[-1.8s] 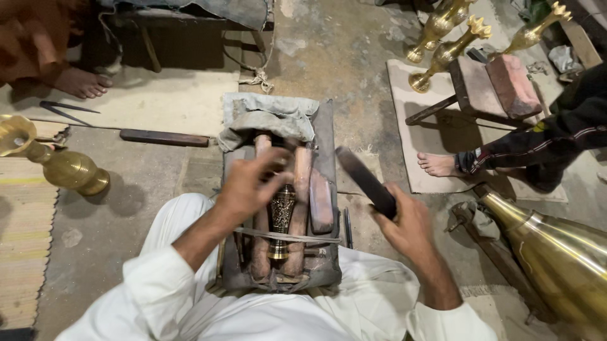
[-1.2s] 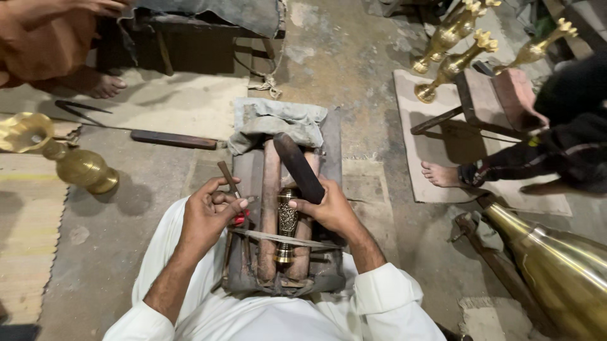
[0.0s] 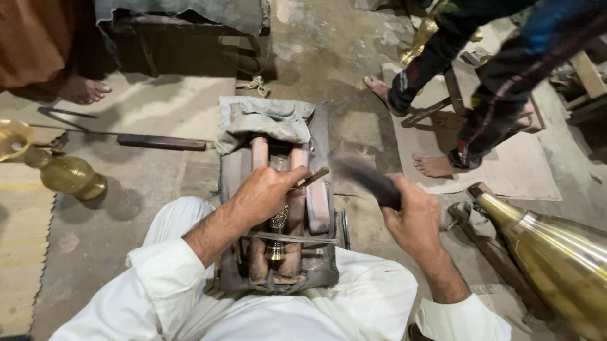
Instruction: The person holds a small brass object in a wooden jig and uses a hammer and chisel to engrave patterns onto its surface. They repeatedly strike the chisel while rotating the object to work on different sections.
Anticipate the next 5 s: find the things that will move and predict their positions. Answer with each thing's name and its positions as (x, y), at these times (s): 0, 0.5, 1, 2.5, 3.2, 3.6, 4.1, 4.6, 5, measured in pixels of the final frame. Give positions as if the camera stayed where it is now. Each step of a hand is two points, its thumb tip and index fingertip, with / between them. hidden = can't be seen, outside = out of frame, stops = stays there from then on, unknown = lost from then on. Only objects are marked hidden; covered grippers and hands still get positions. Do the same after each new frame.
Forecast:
dark wooden mallet stick: (377, 186) (368, 182) (376, 181) (377, 162) (280, 188) (323, 181) (364, 191) (381, 184) (386, 183)
thin metal chisel: (308, 181) (304, 181) (301, 181) (284, 182) (216, 185) (239, 176) (311, 177) stops
left hand: (293, 190)/(306, 173) (287, 192)/(300, 173) (289, 193)/(295, 175) (284, 193)/(280, 177) (233, 198)/(224, 183) (251, 197)/(247, 176) (303, 194)/(310, 169) (303, 193)/(308, 176) (291, 191)/(307, 172)
right hand: (386, 200)/(390, 175) (388, 199)/(389, 175) (386, 191)/(385, 171) (381, 170)/(368, 148) (273, 209)/(285, 185) (307, 201)/(313, 190) (354, 214)/(360, 196) (383, 208)/(385, 182) (384, 203)/(391, 180)

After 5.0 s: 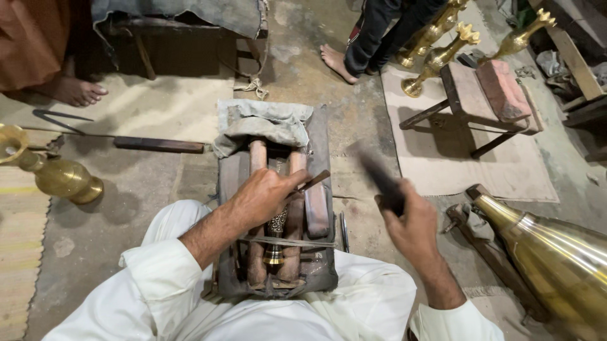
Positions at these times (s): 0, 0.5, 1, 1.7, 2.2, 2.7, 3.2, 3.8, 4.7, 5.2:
dark wooden mallet stick: (385, 187) (374, 186) (372, 184) (358, 192) (382, 165) (385, 182) (354, 188) (372, 171) (379, 161) (374, 161)
thin metal chisel: (309, 184) (307, 183) (302, 184) (279, 192) (274, 197) (253, 187) (285, 175) (300, 184) (298, 182) (294, 182)
left hand: (290, 194)/(305, 175) (287, 198)/(303, 177) (289, 196)/(299, 178) (280, 202)/(276, 187) (281, 204)/(272, 194) (270, 196)/(263, 189) (293, 193)/(293, 172) (286, 197)/(291, 181) (284, 199)/(296, 176) (287, 198)/(292, 176)
right hand: (383, 206)/(390, 183) (385, 203)/(390, 182) (387, 199)/(390, 177) (373, 213)/(368, 188) (366, 171)/(373, 151) (377, 186)/(363, 173) (360, 211)/(364, 190) (385, 189)/(382, 166) (387, 188)/(386, 163) (386, 185)/(383, 158)

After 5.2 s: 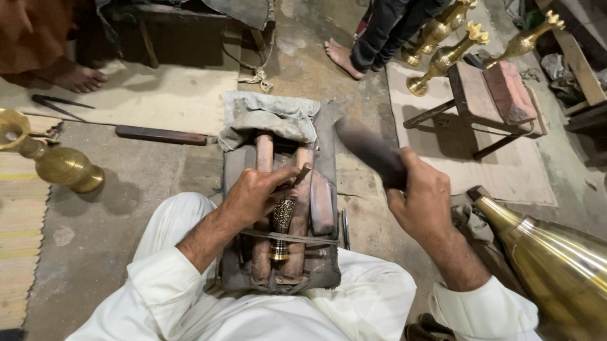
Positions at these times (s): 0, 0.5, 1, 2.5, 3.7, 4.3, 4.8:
dark wooden mallet stick: (381, 159) (372, 158) (356, 159) (384, 186) (393, 156) (386, 164) (381, 121)
thin metal chisel: (299, 178) (295, 177) (256, 165) (304, 180) (295, 176) (291, 180) (285, 179)
left hand: (291, 194)/(297, 172) (291, 193)/(292, 174) (264, 175)/(262, 163) (281, 194)/(298, 174) (292, 193)/(292, 171) (288, 191)/(288, 171) (284, 193)/(279, 177)
right hand: (392, 184)/(391, 157) (389, 178)/(388, 151) (365, 176)/(364, 156) (388, 198)/(385, 172) (387, 168)/(398, 155) (390, 168)/(378, 149) (381, 149)/(392, 126)

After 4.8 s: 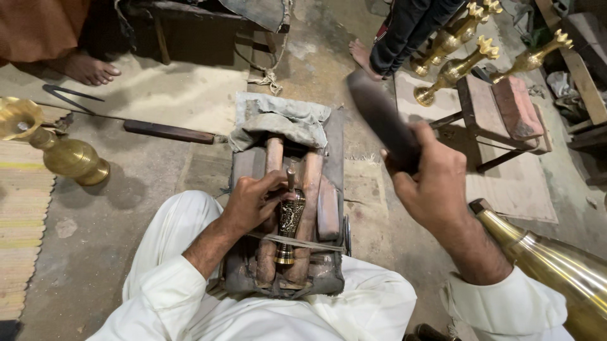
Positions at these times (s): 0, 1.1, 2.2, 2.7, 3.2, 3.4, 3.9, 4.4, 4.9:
dark wooden mallet stick: (393, 131) (335, 189) (382, 173) (397, 183) (395, 177) (396, 176) (394, 172) (297, 196) (327, 190)
thin metal chisel: (291, 183) (257, 172) (310, 178) (306, 181) (300, 181) (299, 180) (291, 182) (232, 181) (253, 173)
left hand: (290, 196)/(286, 180) (267, 197)/(265, 178) (296, 194)/(308, 173) (299, 195)/(303, 175) (296, 194)/(299, 174) (293, 194)/(297, 173) (287, 195)/(288, 179) (248, 198)/(241, 184) (265, 194)/(261, 173)
right hand: (391, 158)/(404, 136) (314, 209)/(318, 193) (393, 196)/(397, 169) (399, 192)/(397, 168) (398, 186)/(393, 165) (398, 187)/(389, 161) (392, 170)/(378, 155) (280, 212)/(298, 184) (306, 216)/(310, 193)

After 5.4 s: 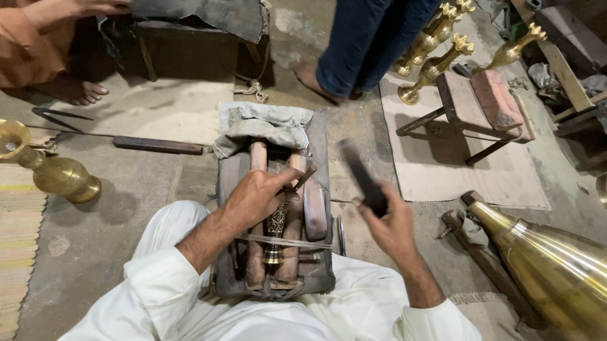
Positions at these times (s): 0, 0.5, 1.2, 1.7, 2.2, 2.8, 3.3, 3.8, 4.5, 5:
dark wooden mallet stick: (368, 186) (384, 165) (362, 168) (365, 164) (361, 157) (349, 149) (279, 192) (323, 240) (348, 223) (349, 252)
thin metal chisel: (303, 180) (301, 181) (292, 181) (283, 181) (275, 183) (268, 183) (249, 223) (236, 238) (214, 182) (239, 192)
grey cord strap: (282, 242) (282, 242) (282, 242) (282, 242) (282, 242) (282, 242) (282, 242) (276, 242) (275, 217) (280, 218)
left hand: (284, 195)/(297, 176) (289, 196)/(294, 179) (289, 198)/(288, 178) (281, 199)/(280, 180) (275, 198)/(271, 180) (271, 197)/(269, 181) (252, 240)/(251, 227) (239, 250)/(234, 230) (227, 199)/(220, 183) (251, 208)/(248, 188)
right hand: (356, 204)/(365, 186) (379, 194)/(384, 165) (380, 185)/(378, 160) (374, 177)/(367, 155) (367, 169)/(356, 146) (357, 162)/(350, 140) (269, 208)/(284, 181) (313, 261)/(321, 244) (326, 231)/(334, 227) (334, 251)/(330, 242)

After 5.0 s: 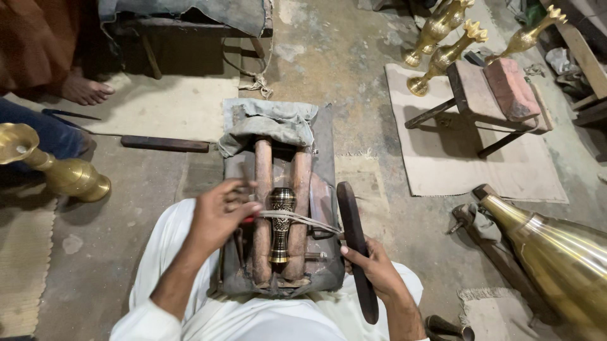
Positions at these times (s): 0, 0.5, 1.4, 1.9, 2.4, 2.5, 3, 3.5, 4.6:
dark wooden mallet stick: (357, 248) (357, 248) (371, 214) (366, 204) (374, 205) (365, 191) (373, 202) (369, 194) (360, 196)
thin metal chisel: (245, 189) (282, 187) (304, 217) (302, 215) (298, 215) (298, 216) (294, 217) (287, 218) (276, 211)
grey cord strap: (286, 215) (290, 217) (300, 220) stops
left hand: (257, 205)/(254, 186) (287, 211)/(282, 191) (300, 236)/(298, 218) (298, 235)/(297, 216) (296, 238)/(293, 216) (297, 236)/(293, 215) (292, 238)/(287, 217) (288, 237)/(283, 215) (281, 226)/(279, 209)
right hand: (341, 247)/(338, 238) (346, 251)/(340, 241) (373, 231)/(368, 198) (374, 224)/(367, 193) (378, 217)/(368, 192) (377, 218)/(369, 190) (375, 212)/(366, 187) (369, 204)/(357, 177) (365, 209)/(355, 188)

